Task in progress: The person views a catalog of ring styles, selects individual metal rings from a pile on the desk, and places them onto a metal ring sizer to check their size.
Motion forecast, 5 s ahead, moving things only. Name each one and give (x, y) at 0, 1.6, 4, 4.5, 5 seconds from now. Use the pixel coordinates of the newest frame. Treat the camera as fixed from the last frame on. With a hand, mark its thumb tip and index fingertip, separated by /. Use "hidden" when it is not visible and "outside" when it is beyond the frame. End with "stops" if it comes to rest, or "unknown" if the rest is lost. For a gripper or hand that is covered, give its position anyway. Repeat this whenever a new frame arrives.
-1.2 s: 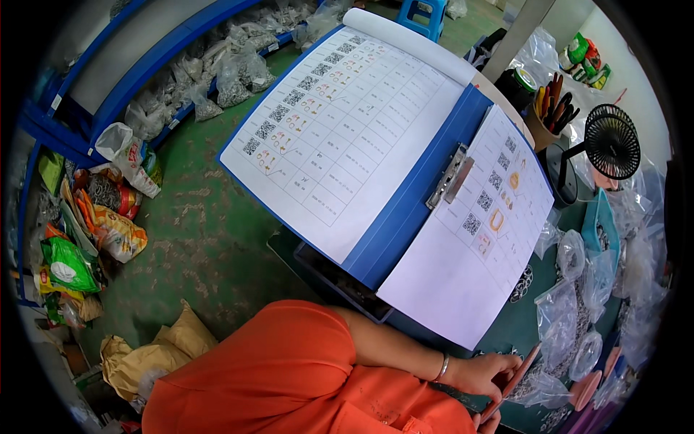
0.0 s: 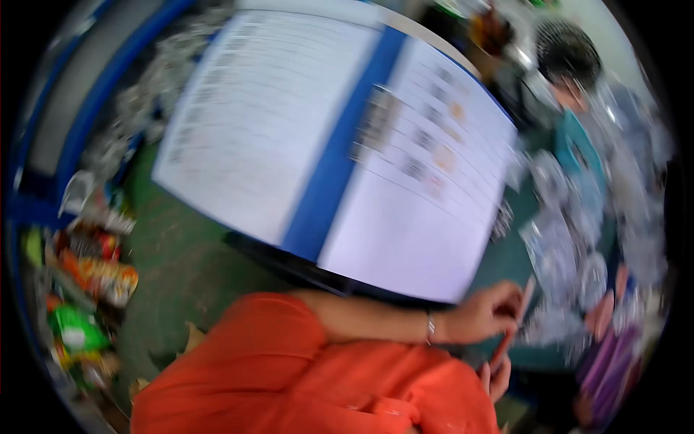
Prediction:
tapered metal ring sizer: (514, 322) (537, 310) (546, 300) stops
left hand: (511, 328)/(520, 306) (483, 324)/(503, 315) unknown
right hand: (483, 369)/(495, 353) (508, 333)/(522, 321) (497, 216)/(498, 212) (503, 223)/(503, 215) (520, 228)/(517, 223)

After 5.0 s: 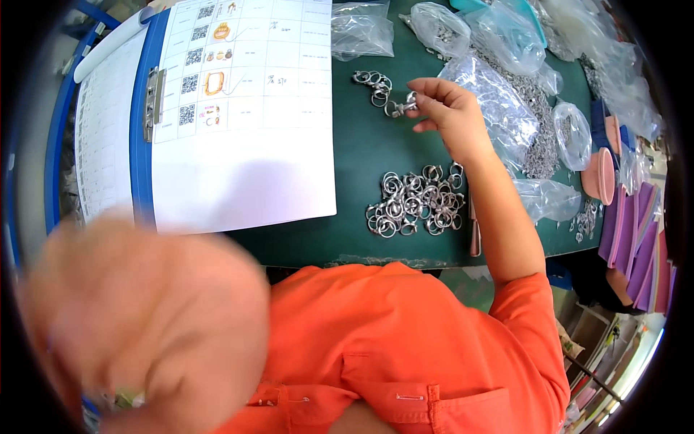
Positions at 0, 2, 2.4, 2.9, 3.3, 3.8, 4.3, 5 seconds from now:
silver ring: (397, 110) (391, 266) (398, 276) (398, 240) (399, 239) hidden hidden (374, 162)
silver ring: (411, 101) hidden (415, 278) (416, 251) (413, 244) (428, 195) (390, 156) (399, 162)
right hand: (418, 99)/(413, 94) (406, 279)/(417, 270) (406, 282)/(420, 277) (415, 257)/(416, 251) (415, 250)/(416, 247) (424, 206)/(421, 214) (403, 150)/(402, 145) (392, 93)/(389, 85)

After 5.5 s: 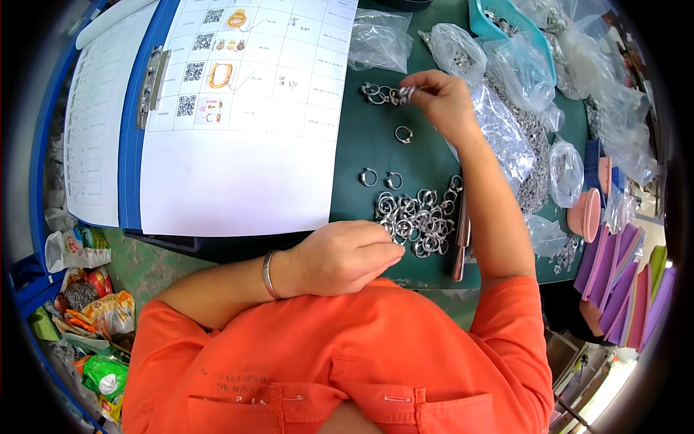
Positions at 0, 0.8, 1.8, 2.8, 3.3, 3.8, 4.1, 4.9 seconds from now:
tapered metal ring sizer: (462, 217) (462, 217) (462, 217) (474, 236) (456, 241) (438, 242) (469, 229) (459, 233)
silver ring: (369, 177) (369, 177) (369, 177) hidden hidden hidden hidden (398, 157)
silver ring: (394, 180) (394, 180) (394, 180) (421, 164) (426, 176) (427, 245) (436, 122) hidden
small cluster of silver rings: (387, 94) (374, 92) (406, 90) (418, 100) stops
left hand: (392, 260)/(398, 252) (393, 264)/(400, 256) (390, 267)/(401, 261) (418, 158)/(425, 151) (419, 182)/(431, 167) (422, 257)/(434, 232) (441, 155)/(438, 132) (407, 162)/(408, 153)
right hand: (411, 92)/(405, 81) (385, 94)/(381, 84) (411, 98)/(415, 90) (474, 275)/(463, 246) (456, 288)/(451, 261) (444, 289)/(437, 261) (466, 283)/(449, 259) (453, 281)/(445, 256)

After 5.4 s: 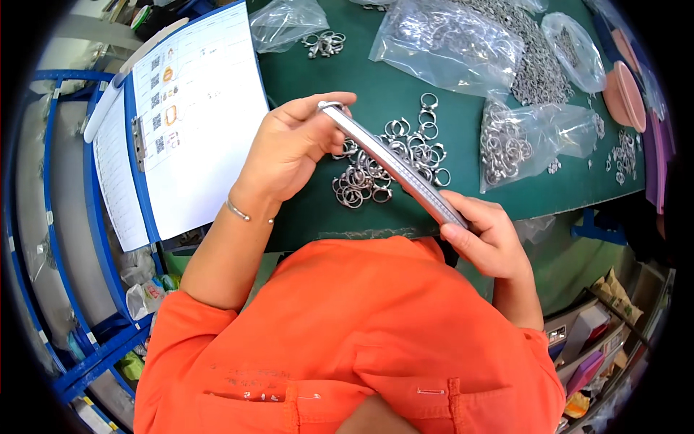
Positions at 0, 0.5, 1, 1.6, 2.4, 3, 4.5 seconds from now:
tapered metal ring sizer: (396, 166) (371, 177) (405, 158) (480, 144) (438, 98) (441, 89) (327, 192)
silver ring: (332, 105) (393, 193) hidden hidden hidden hidden hidden
silver ring: hidden hidden hidden (389, 122) (399, 163) (387, 159) hidden
silver ring: hidden hidden hidden (401, 125) (410, 154) (399, 157) hidden
left hand: (333, 114)/(351, 96) (386, 221)/(395, 178) (396, 152)/(401, 129) (397, 124)/(392, 110) (397, 164)/(400, 144) (386, 141)/(389, 144) (384, 250)/(392, 239)
right hand: (447, 228)/(436, 199) (434, 237)/(416, 208) (460, 227)/(437, 201) (499, 208)/(486, 184) (414, 165)/(429, 134) (414, 159)/(434, 126) (386, 252)/(388, 219)

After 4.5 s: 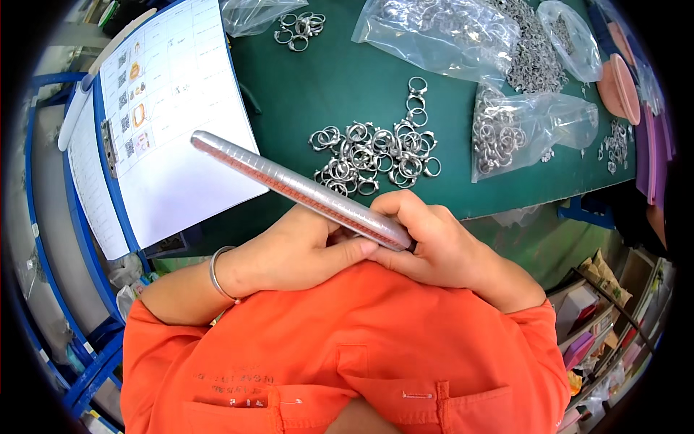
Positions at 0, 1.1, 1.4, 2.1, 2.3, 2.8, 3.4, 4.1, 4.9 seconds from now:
tapered metal ring sizer: (309, 193) (297, 211) (412, 113) (336, 134) (384, 106) (411, 102) (390, 143) (357, 172) (423, 125)
silver ring: hidden hidden (365, 199) (374, 210) (375, 201) (366, 180) (315, 106) (386, 189) (445, 156)
silver ring: hidden hidden (389, 205) (385, 215) (386, 203) (392, 171) (369, 87) stops
left hand: (373, 249)/(382, 235) (368, 260)/(380, 257) (368, 198)/(366, 197) (366, 207)/(379, 193) (361, 206)/(374, 191) (349, 175)/(361, 164) (296, 107)/(306, 88) (376, 204)/(373, 139) (441, 164)/(440, 151)
right hand: (375, 251)/(377, 216) (380, 275)/(361, 237) (391, 215)/(400, 152) (390, 219)/(388, 160) (386, 209)/(399, 149) (395, 174)/(408, 127) (434, 222)/(430, 166) (417, 234)/(406, 183) (463, 206)/(428, 181)

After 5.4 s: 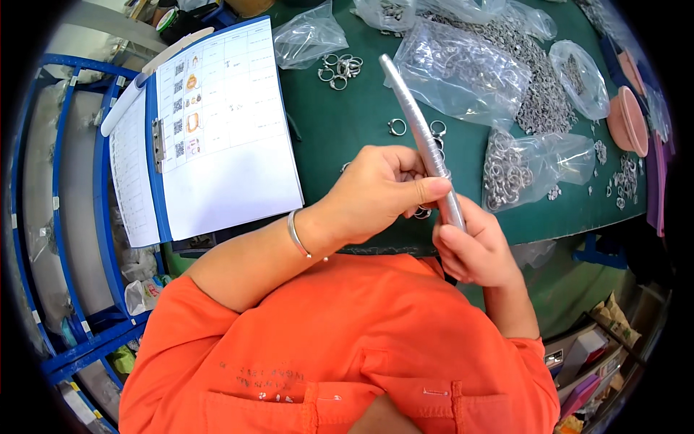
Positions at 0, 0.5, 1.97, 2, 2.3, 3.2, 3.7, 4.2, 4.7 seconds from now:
tapered metal ring sizer: (425, 143) (473, 137) (422, 180) (415, 178) (392, 175) (450, 169) (465, 135) (452, 88) (464, 103)
silver ring: (397, 127) (397, 127) (382, 128) (386, 134) (407, 189) (336, 65) (376, 93) (408, 136) (406, 143)
left hand: (446, 182)/(450, 180) (334, 78)/(329, 72) (374, 121)/(378, 112) (380, 133)/(382, 118) (409, 212)/(422, 177) (348, 78)/(339, 57) (379, 109)/(370, 80) (406, 148)/(410, 119) (410, 160)/(417, 125)
right hand: (452, 224)/(434, 195) (476, 208)/(462, 185) (447, 237)/(448, 204) (444, 237)/(445, 203) (430, 238)/(433, 207) (462, 237)/(451, 213) (450, 208)/(449, 184) (422, 131)/(436, 110) (430, 149)/(442, 122)

